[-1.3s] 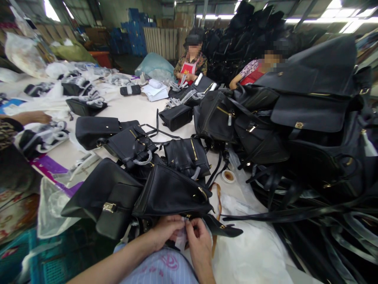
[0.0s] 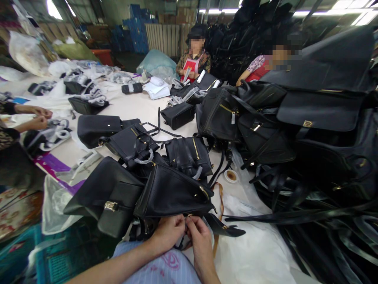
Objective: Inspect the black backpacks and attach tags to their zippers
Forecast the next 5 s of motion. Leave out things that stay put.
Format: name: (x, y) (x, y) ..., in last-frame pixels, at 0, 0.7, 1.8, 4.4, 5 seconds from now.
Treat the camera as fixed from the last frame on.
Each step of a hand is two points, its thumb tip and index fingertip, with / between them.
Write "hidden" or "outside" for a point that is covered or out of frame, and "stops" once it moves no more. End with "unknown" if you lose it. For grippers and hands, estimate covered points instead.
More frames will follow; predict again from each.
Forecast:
small translucent zipper wrap: (185, 235) (184, 237) (183, 235) (187, 222) (186, 224)
left hand: (183, 222)/(184, 231) (187, 225)/(189, 225) (189, 221)/(187, 221) (192, 215)/(187, 222) (189, 219)/(186, 225)
right hand: (188, 219)/(185, 223) (188, 219)/(188, 227) (187, 222)/(185, 221) (210, 270)/outside (190, 218)/(189, 229)

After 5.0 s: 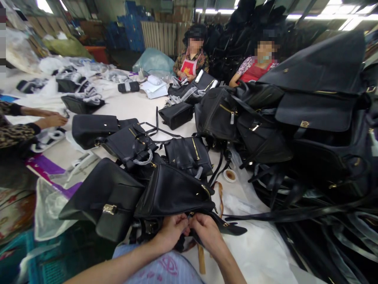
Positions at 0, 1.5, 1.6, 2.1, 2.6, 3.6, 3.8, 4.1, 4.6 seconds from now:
small translucent zipper wrap: (189, 226) (186, 236) (187, 235) (187, 239) (186, 238) (189, 233) (181, 228) stops
left hand: (191, 220)/(188, 226) (191, 226)/(190, 218) (189, 233)/(189, 220) (184, 224)/(183, 228) (185, 223)/(186, 227) (187, 216)/(187, 224) (179, 228)/(179, 231) (162, 229)/(165, 229) (153, 231)/(159, 226)

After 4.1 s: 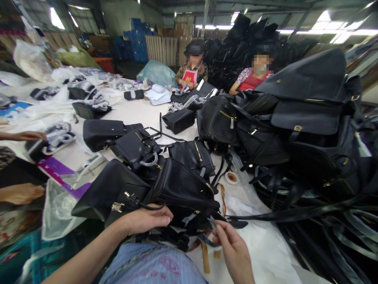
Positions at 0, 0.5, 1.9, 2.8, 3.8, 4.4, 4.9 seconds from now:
black backpack with gold zippers: (180, 190) (176, 195) (168, 215) (171, 212) (174, 212) (177, 213) (175, 210)
left hand: (170, 220)/(173, 222) (163, 223)/(166, 220) (196, 213)/(198, 216) (195, 209)/(196, 217) (189, 204)/(192, 209) (199, 216)/(202, 218) (206, 226)/(202, 233)
right hand: (214, 224)/(212, 221) (208, 195)/(206, 185) (201, 216)/(200, 202) (201, 216)/(203, 220) (208, 215)/(215, 219) (210, 213)/(213, 215) (210, 212)/(213, 215)

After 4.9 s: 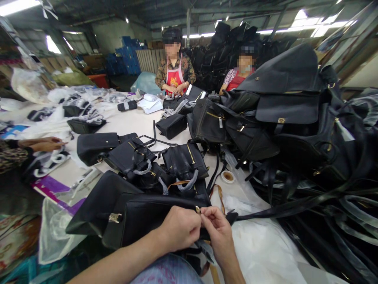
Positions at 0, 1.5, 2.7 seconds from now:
black backpack with gold zippers: (165, 217) (165, 206) (156, 196)
left hand: (197, 230)/(194, 238) (176, 172)/(175, 175) (169, 217)/(166, 226)
right hand: (201, 215)/(204, 218) (207, 227)/(204, 225) (172, 215)/(173, 217)

